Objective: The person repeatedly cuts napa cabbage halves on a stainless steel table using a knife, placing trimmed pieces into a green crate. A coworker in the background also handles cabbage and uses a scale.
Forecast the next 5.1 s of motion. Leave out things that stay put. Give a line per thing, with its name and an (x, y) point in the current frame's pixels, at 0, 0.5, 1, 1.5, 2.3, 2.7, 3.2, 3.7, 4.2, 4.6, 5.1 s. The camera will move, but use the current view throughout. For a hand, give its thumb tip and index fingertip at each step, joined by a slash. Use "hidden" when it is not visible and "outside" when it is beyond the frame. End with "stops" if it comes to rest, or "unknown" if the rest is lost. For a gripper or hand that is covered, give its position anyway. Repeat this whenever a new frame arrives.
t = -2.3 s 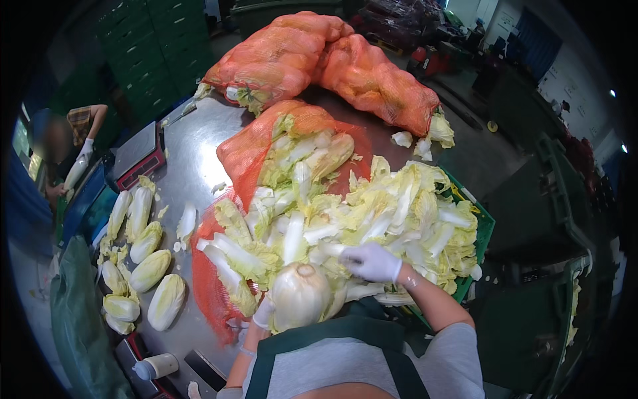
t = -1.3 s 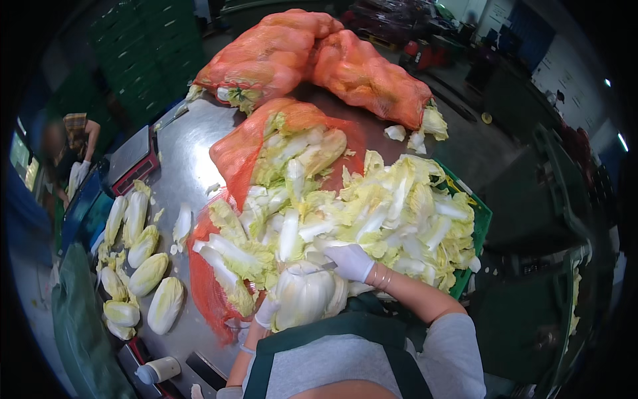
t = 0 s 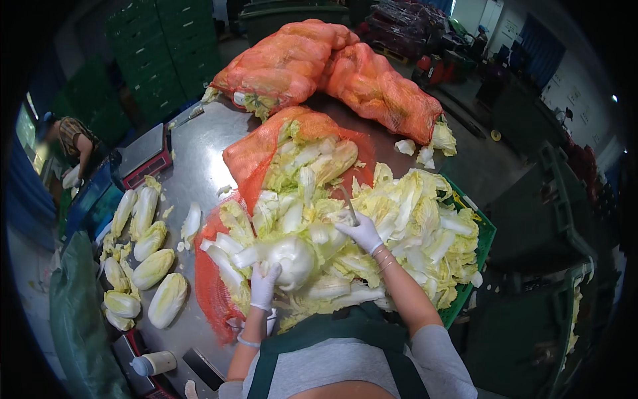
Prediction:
curved knife: (349, 205) (312, 215) (293, 232) (288, 239) (304, 242) (304, 248) (300, 253) (296, 260) (338, 224) (350, 201) (380, 180)
napa cabbage head: (290, 262) (298, 237) (274, 246) (259, 248) (250, 260) (279, 276) (250, 256) (271, 262) (276, 286) (243, 292) (146, 208)
left hand: (277, 265)/(267, 253) (247, 256)/(250, 252) (276, 267)/(271, 231) (255, 264)/(228, 239) (231, 255)/(241, 251) (252, 271)/(270, 262) (236, 263)/(248, 252) (255, 269)/(250, 254) (254, 281)/(272, 273) (225, 282)/(239, 272) (138, 264)/(148, 257)
right hand: (334, 233)/(339, 214) (303, 240)/(311, 211) (288, 241)/(290, 227) (280, 259)/(273, 260) (290, 260)/(289, 251) (292, 251)/(294, 239) (348, 247)/(350, 232) (302, 264)/(300, 241) (332, 235)/(324, 229) (343, 217)/(334, 221) (367, 190)/(362, 192)

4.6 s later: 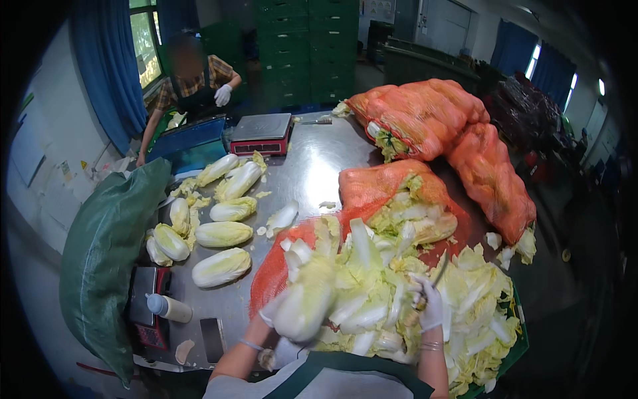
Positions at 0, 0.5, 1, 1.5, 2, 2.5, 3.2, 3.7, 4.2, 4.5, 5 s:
curved knife: (440, 271) (467, 264) (448, 271) (426, 279) (402, 287) (376, 305) (422, 288) (464, 258) (383, 277) (368, 267) (366, 281)
napa cabbage head: (305, 301) (247, 180) stops
napa cabbage head: (433, 226) (433, 226) (437, 230) (441, 236) (371, 291) (365, 307) (366, 298) (332, 271) (355, 294) (353, 277) (352, 282)
left hand: (296, 284)/(312, 283) (214, 220)/(225, 220) (277, 257)/(290, 258) (299, 263)/(307, 263) (356, 279)/(366, 265) (362, 322)/(358, 280) (361, 321)/(359, 269) (313, 273)/(322, 253) (334, 273)/(345, 257) (363, 293)/(335, 253) (360, 299)/(339, 261)
right hand: (427, 283)/(418, 282) (453, 267)/(447, 267) (423, 231)/(434, 242) (449, 241)/(443, 237) (392, 300)/(392, 291) (394, 312)/(393, 306) (413, 297)/(414, 285) (441, 276)/(446, 265) (365, 284)/(370, 257) (365, 286)/(378, 257) (371, 289)/(375, 262)

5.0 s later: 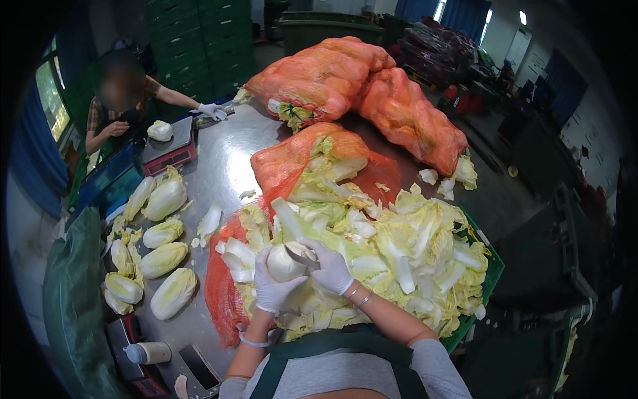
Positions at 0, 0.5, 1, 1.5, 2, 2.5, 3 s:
curved knife: (302, 258) (365, 204) (313, 249) (336, 226) (343, 228) (347, 267) (352, 259)
napa cabbage head: (287, 265) (252, 276) (289, 266) (282, 281) (279, 272) (250, 261) (217, 268)
left hand: (303, 278)/(268, 249) (217, 263)/(246, 235) (286, 272)/(267, 247) (261, 279)/(279, 255) (245, 262)/(268, 247) (227, 258)/(248, 240) (182, 270)/(193, 252)
right hand: (310, 265)/(303, 237) (369, 213)/(375, 195) (301, 266)/(304, 240) (335, 240)/(345, 219) (328, 247)/(328, 238) (342, 271)/(342, 248) (332, 271)/(334, 268)

